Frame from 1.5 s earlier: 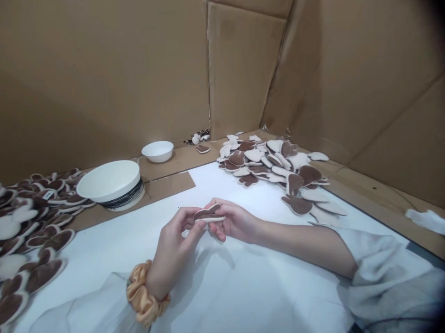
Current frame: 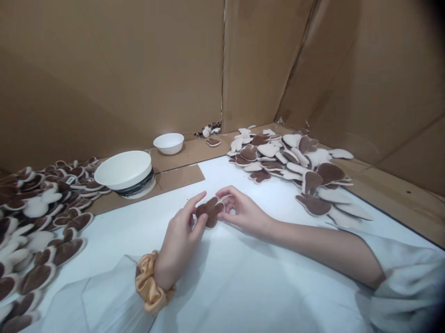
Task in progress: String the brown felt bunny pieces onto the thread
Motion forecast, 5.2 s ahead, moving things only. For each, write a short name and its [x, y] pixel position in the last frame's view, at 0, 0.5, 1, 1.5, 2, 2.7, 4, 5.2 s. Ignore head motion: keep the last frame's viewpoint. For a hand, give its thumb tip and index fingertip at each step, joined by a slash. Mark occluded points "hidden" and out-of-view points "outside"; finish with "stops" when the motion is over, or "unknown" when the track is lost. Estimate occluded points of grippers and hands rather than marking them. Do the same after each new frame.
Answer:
left hand: [205, 216]/[207, 199] [216, 220]/[212, 207] [207, 217]/[211, 207] [205, 213]/[209, 209] [202, 211]/[209, 210] [202, 212]/[209, 211] [209, 219]/[214, 221] [209, 218]/[215, 217]
right hand: [218, 216]/[217, 200] [217, 218]/[211, 209] [219, 215]/[216, 210] [220, 214]/[210, 217] [219, 213]/[210, 218] [221, 216]/[217, 223] [220, 212]/[214, 217] [224, 212]/[220, 217]

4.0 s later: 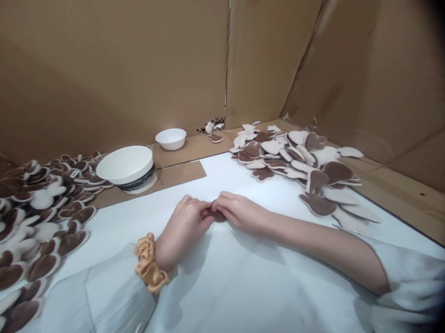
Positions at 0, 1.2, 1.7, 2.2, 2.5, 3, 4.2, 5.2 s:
brown felt bunny piece: [216, 214] [217, 210] [218, 208] [217, 206] [216, 205] stops
left hand: [210, 216]/[215, 218] [210, 215]/[215, 214] [211, 210]/[213, 214] [211, 208]/[213, 212] [210, 208]/[212, 209] [212, 207]/[214, 204] stops
right hand: [220, 209]/[214, 214] [225, 209]/[221, 214] [225, 208]/[225, 213] [221, 211]/[222, 212] [222, 209]/[224, 212] [219, 205]/[216, 204] [225, 197]/[224, 202] [220, 202]/[221, 199]

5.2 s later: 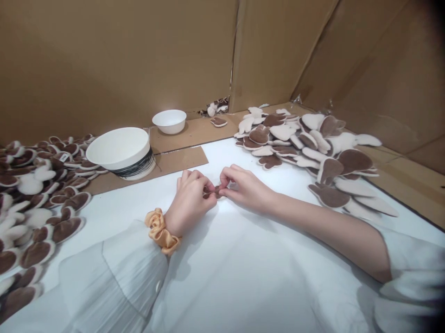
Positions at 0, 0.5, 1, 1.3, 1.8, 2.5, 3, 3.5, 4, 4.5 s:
brown felt bunny piece: [216, 191] [219, 191] [217, 187] [218, 186] [215, 188] [216, 188] [220, 186] [223, 184] [224, 185] [222, 190]
left hand: [214, 195]/[214, 194] [211, 195]/[212, 194] [212, 194]/[214, 181] [217, 193]/[215, 180] [213, 199]/[214, 190] [215, 196]/[218, 194] [215, 194]/[218, 188] [219, 188]/[215, 193] stops
right hand: [223, 191]/[224, 188] [226, 195]/[218, 184] [227, 190]/[226, 181] [223, 190]/[222, 185] [224, 192]/[216, 195] [222, 191]/[216, 196] [235, 187]/[232, 192] [237, 185]/[231, 190] [238, 179]/[232, 185] [230, 196]/[223, 186]

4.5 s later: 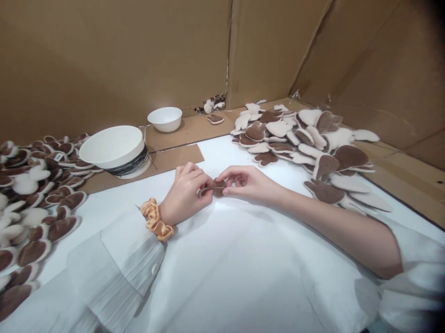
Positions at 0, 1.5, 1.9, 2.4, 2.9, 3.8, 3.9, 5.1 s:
brown felt bunny piece: [216, 188] [212, 198] [213, 200] [212, 194] [217, 197] [169, 200] [163, 203] [143, 179]
left hand: [209, 189]/[212, 189] [202, 202]/[205, 204] [204, 203]/[205, 205] [202, 198]/[202, 202] [209, 203]/[210, 205] [161, 207]/[165, 209] [155, 210]/[159, 211] [135, 186]/[139, 186]
right hand: [224, 194]/[217, 184] [219, 207]/[216, 195] [219, 202]/[221, 199] [213, 204]/[213, 198] [219, 202]/[224, 200] [223, 191]/[219, 190] [223, 191]/[218, 191] [153, 165]/[156, 171]

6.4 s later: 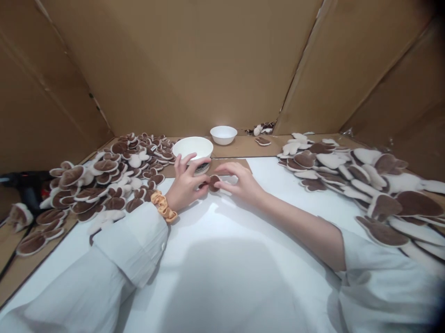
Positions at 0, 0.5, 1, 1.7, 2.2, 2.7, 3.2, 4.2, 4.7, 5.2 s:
brown felt bunny piece: [213, 182] [214, 188] [208, 184] [209, 179] [209, 176] [218, 168] [221, 177] [233, 177] [222, 167] [221, 171]
thin dark thread: [220, 173] [220, 171] [218, 165] [221, 167] [231, 173] hidden hidden hidden hidden hidden
large white bowl wrapped with black thread: [193, 150] [193, 150] [193, 150] [193, 150] [191, 150] [190, 152] [185, 158] stops
left hand: [208, 183]/[210, 183] [207, 186]/[209, 187] [203, 180]/[205, 181] [203, 178]/[202, 180] [204, 177]/[203, 177] [212, 171]/[210, 172] [223, 182]/[224, 181] [225, 182]/[227, 180] [215, 173]/[217, 171] [215, 175]/[217, 174]
right hand: [217, 182]/[216, 175] [223, 172]/[221, 173] [222, 167]/[220, 168] [224, 168]/[224, 170] [241, 177]/[239, 182] [233, 201]/[230, 205] [228, 178]/[224, 181] [220, 179]/[221, 178] [218, 180]/[218, 183] [223, 171]/[222, 175]

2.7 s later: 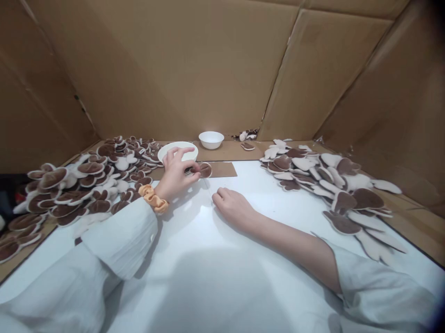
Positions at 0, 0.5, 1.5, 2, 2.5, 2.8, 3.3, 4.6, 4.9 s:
brown felt bunny piece: [204, 170] [208, 178] [218, 178] [208, 169] [207, 172] [205, 167] [203, 174] [205, 169] [205, 169]
large white bowl wrapped with black thread: [178, 154] [173, 160] [173, 160] [173, 160] [173, 160] [173, 160] [173, 160] [170, 166] [173, 168]
left hand: [199, 173]/[197, 174] [209, 183]/[210, 183] [210, 182]/[212, 181] [201, 175]/[203, 173] [201, 177]/[204, 175] [199, 174]/[200, 173] [202, 178]/[204, 177] stops
right hand: [219, 201]/[216, 205] [213, 179]/[210, 182] [206, 181]/[207, 179] [204, 181]/[204, 184] [209, 173]/[208, 176] [217, 176]/[214, 179] [204, 173]/[203, 175] [205, 179]/[208, 184] [213, 180]/[213, 185]

